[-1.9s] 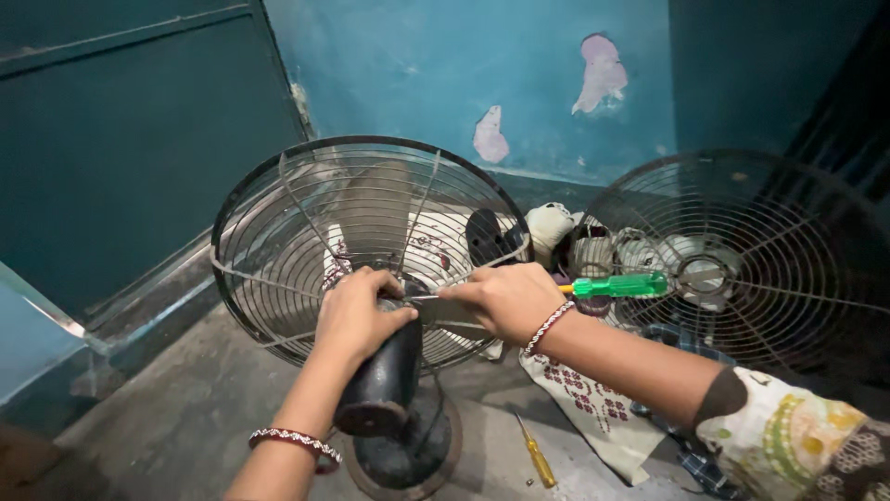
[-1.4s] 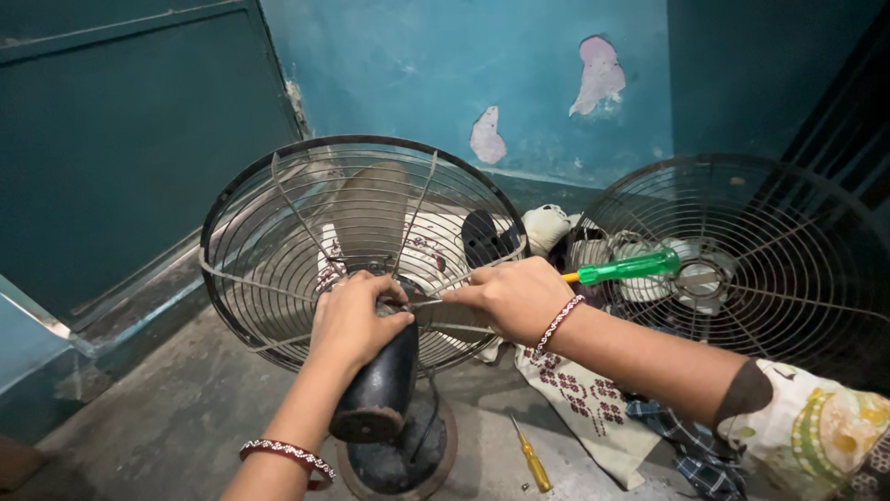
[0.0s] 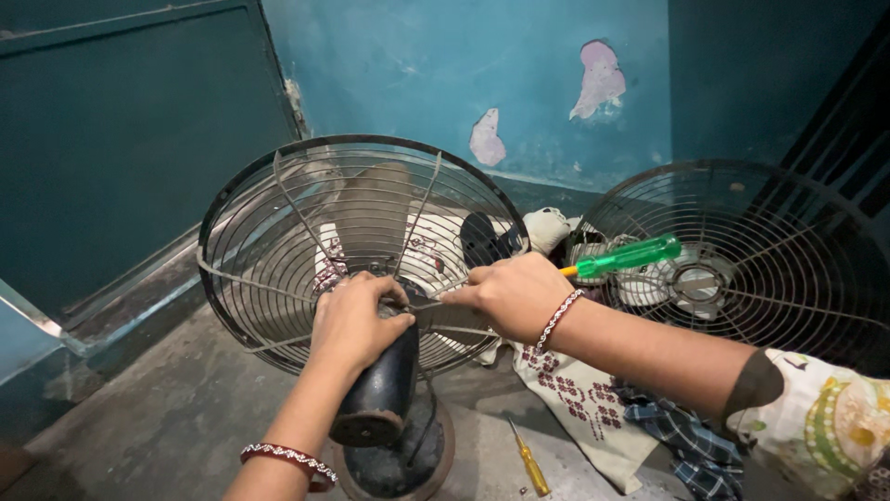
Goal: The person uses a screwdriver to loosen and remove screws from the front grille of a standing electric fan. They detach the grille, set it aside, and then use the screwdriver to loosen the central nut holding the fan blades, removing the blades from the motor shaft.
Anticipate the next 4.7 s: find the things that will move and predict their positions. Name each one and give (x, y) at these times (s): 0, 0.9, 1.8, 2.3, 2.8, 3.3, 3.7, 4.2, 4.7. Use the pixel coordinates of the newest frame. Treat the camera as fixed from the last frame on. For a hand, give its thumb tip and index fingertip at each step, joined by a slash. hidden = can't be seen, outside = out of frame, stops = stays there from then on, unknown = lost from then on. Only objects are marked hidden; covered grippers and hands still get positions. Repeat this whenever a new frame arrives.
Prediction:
green-handled screwdriver with yellow shaft: (566, 271) (567, 263) (543, 229) (519, 271) (516, 281) (521, 287) stops
left hand: (409, 322)/(400, 304) (411, 322)/(397, 297) (426, 309)/(426, 303) (419, 307)/(417, 303) (416, 332)/(396, 291) (408, 321)/(394, 294) (408, 323)/(392, 296) (409, 319)/(397, 303) (411, 320)/(397, 304)
right hand: (480, 308)/(445, 302) (477, 304)/(446, 297) (467, 292)/(461, 289) (540, 280)/(535, 271) (559, 276)/(509, 275) (550, 289)/(511, 283) (543, 295)/(508, 291) stops

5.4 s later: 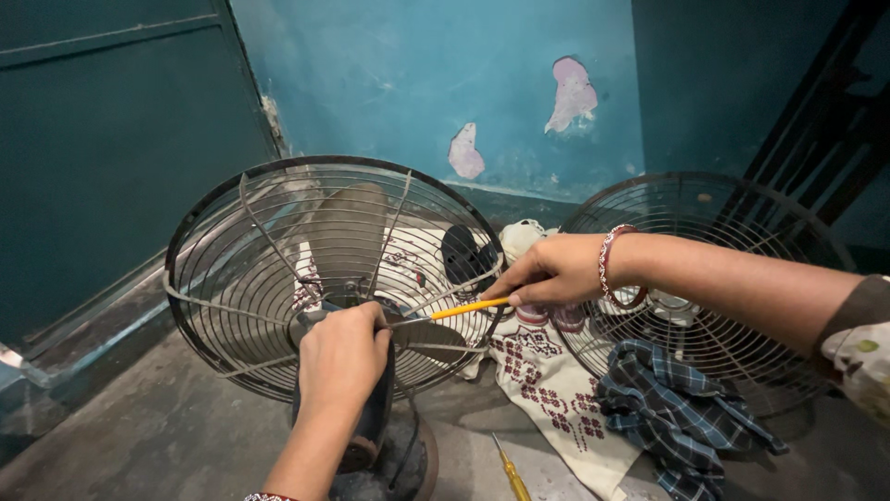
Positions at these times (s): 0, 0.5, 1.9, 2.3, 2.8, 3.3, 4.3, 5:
green-handled screwdriver with yellow shaft: (495, 302) (491, 291) (474, 282) (453, 283) (469, 281) (465, 281) (465, 277) (500, 260)
left hand: (388, 329)/(380, 324) (388, 331)/(376, 328) (383, 328)/(372, 327) (381, 328)/(371, 330) (383, 328)/(373, 328) (393, 352)/(375, 309) (434, 297)/(448, 286) (460, 294)/(463, 281)
right hand: (514, 305)/(482, 300) (509, 291)/(479, 291) (493, 282)/(478, 280) (496, 268)/(447, 264) (492, 280)/(479, 277) (489, 279)/(471, 274) (507, 266)/(466, 268) (532, 243)/(554, 240)

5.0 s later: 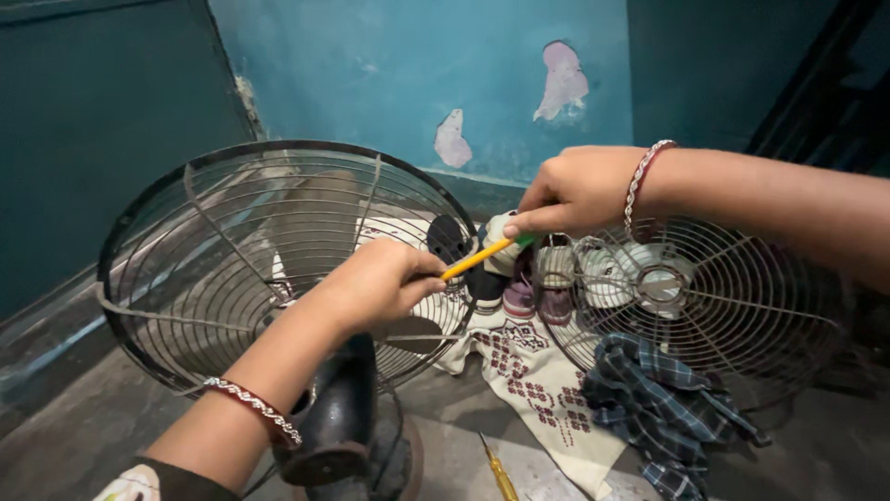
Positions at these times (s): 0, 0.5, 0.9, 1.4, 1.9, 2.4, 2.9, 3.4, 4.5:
green-handled screwdriver with yellow shaft: (481, 256) (481, 257) (476, 248) (482, 255) (465, 249) (461, 227) (448, 227) (442, 235) (448, 252)
black electric fan with wire grille: (303, 299) (304, 302) (301, 302) (298, 301) (274, 298) (277, 303) stops
left hand: (441, 290)/(444, 277) (437, 295)/(439, 285) (437, 287)/(436, 277) (444, 279)/(449, 279) (423, 272)/(432, 266) (431, 253)/(440, 244) (426, 249)/(424, 242) (429, 253)/(427, 240) (437, 267)/(429, 256)
right hand: (512, 238)/(535, 236) (501, 228)/(517, 225) (506, 225)/(511, 220) (497, 229)/(520, 245) (475, 229)/(508, 244) (475, 210)/(495, 208) (474, 225)/(468, 210) (474, 231)/(476, 231) (489, 253)/(492, 247)

